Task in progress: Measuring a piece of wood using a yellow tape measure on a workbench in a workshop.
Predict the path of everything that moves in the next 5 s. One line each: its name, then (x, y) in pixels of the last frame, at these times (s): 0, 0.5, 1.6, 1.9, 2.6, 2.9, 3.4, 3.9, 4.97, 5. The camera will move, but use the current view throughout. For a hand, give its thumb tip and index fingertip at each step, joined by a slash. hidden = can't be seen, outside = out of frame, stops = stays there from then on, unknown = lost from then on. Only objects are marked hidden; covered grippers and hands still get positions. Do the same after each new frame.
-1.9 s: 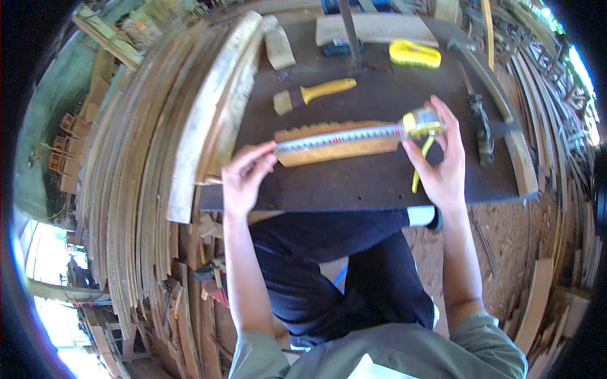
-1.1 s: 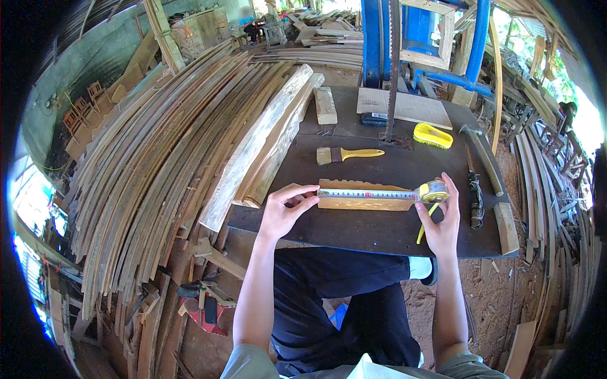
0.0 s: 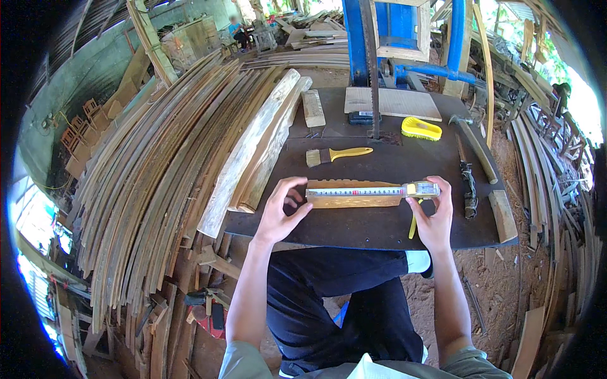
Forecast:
yellow tape measure: (422, 190) (427, 191) (417, 206) (425, 170) (413, 175) (411, 176) (414, 176) (414, 176) (413, 184) (413, 184)
left hand: (310, 203)/(306, 182) (307, 192)/(307, 186) (336, 191)/(333, 184) (286, 185)/(285, 184) (301, 189)/(301, 185) (301, 192)/(300, 186) (307, 192)/(304, 187) (308, 192)/(305, 185) (294, 210)/(294, 200) (294, 211)/(295, 200)
right hand: (411, 200)/(429, 177) (419, 196)/(435, 179) (404, 213)/(418, 189) (419, 180)/(420, 158) (408, 184)/(411, 155) (405, 185)/(410, 157) (408, 185)/(413, 157) (408, 186)/(413, 155) (405, 195)/(412, 172) (406, 195)/(413, 173)

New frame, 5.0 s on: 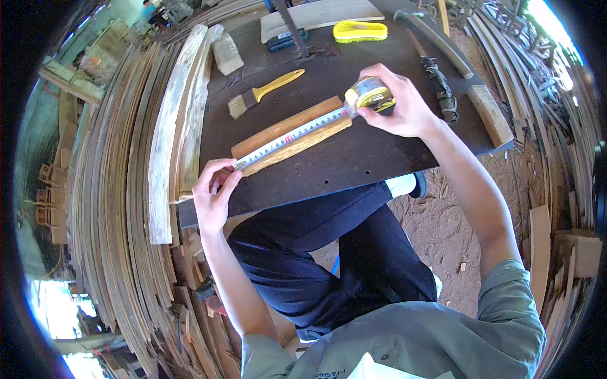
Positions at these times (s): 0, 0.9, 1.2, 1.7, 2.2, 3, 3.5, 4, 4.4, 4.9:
yellow tape measure: (369, 96) (375, 103) (376, 97) (310, 32) (233, 112) (226, 116) (231, 108) (238, 106) (238, 104) (326, 64)
left hand: (238, 174)/(234, 162) (249, 173)/(243, 161) (249, 169)/(243, 158) (249, 184)/(237, 178) (252, 173)/(247, 178) (244, 165)/(233, 163) (247, 160)/(238, 160) (249, 159)/(240, 162) (242, 159)/(233, 156) (235, 137)/(235, 128)
right hand: (363, 112)/(363, 82) (362, 125)/(370, 88) (362, 121)/(370, 84) (298, 68)/(306, 22) (246, 133)/(219, 101) (235, 139)/(206, 102) (234, 129)/(216, 94) (239, 130)/(216, 98) (240, 125)/(220, 92) (307, 87)/(311, 54)

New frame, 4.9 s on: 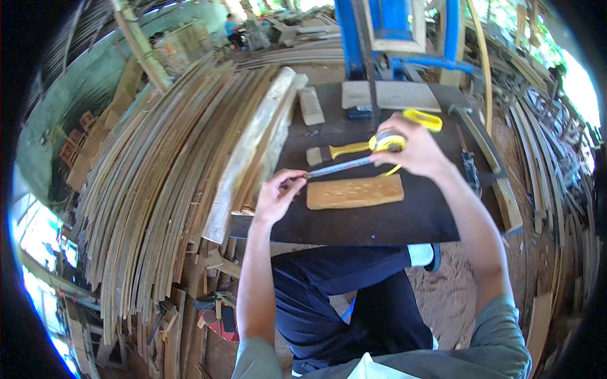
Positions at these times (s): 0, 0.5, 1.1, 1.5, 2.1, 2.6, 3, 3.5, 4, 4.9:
yellow tape measure: (388, 143) (433, 160) (410, 157) stops
left hand: (300, 179)/(301, 172) (298, 187)/(300, 179) (304, 192)/(303, 187) (305, 191)/(304, 185) (305, 191)/(304, 185) (303, 192)/(303, 186) (305, 191)/(304, 186) (307, 190)/(307, 185) (303, 185)/(303, 179) (302, 188)/(302, 183)
right hand: (373, 158)/(380, 133) (421, 173)/(426, 152) (395, 169)/(401, 149) (398, 168)/(405, 139) (397, 168)/(405, 144) stops

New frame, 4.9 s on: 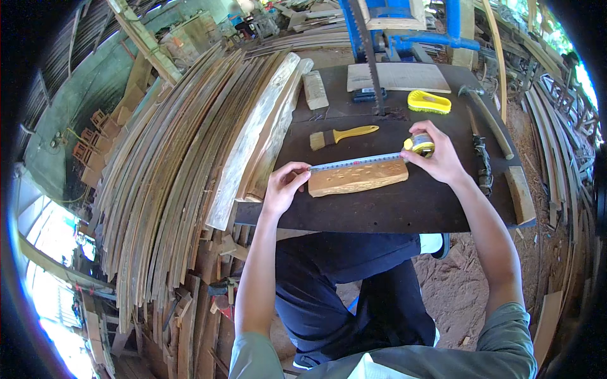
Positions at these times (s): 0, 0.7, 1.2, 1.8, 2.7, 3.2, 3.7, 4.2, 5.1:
yellow tape measure: (419, 144) (420, 145) (418, 144) (420, 146) (419, 148) (419, 144) (423, 150) (423, 157) (426, 180)
left hand: (309, 174)/(309, 170) (309, 175)/(310, 170) (308, 174)/(309, 170) (309, 175)/(310, 170) (310, 177)/(310, 171) (307, 175)/(307, 170) (288, 198)/(287, 188) (304, 197)/(304, 187) (309, 187)/(307, 177)
right hand: (404, 155)/(413, 134) (404, 156)/(415, 132) (403, 156)/(413, 135) (404, 157)/(415, 137) (404, 157)/(415, 139) (405, 155)/(415, 136) (407, 160)/(417, 145) (408, 173)/(420, 153) (409, 191)/(423, 169)

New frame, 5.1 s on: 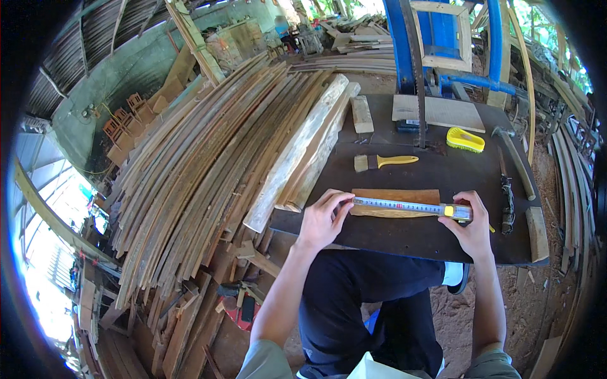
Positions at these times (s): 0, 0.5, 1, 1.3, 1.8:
yellow tape measure: (458, 212) (468, 201) (459, 203) stops
right hand: (441, 221)/(457, 202) (458, 206)/(472, 187) (450, 211)/(464, 191) (454, 213)/(463, 191) (454, 215)/(462, 194)

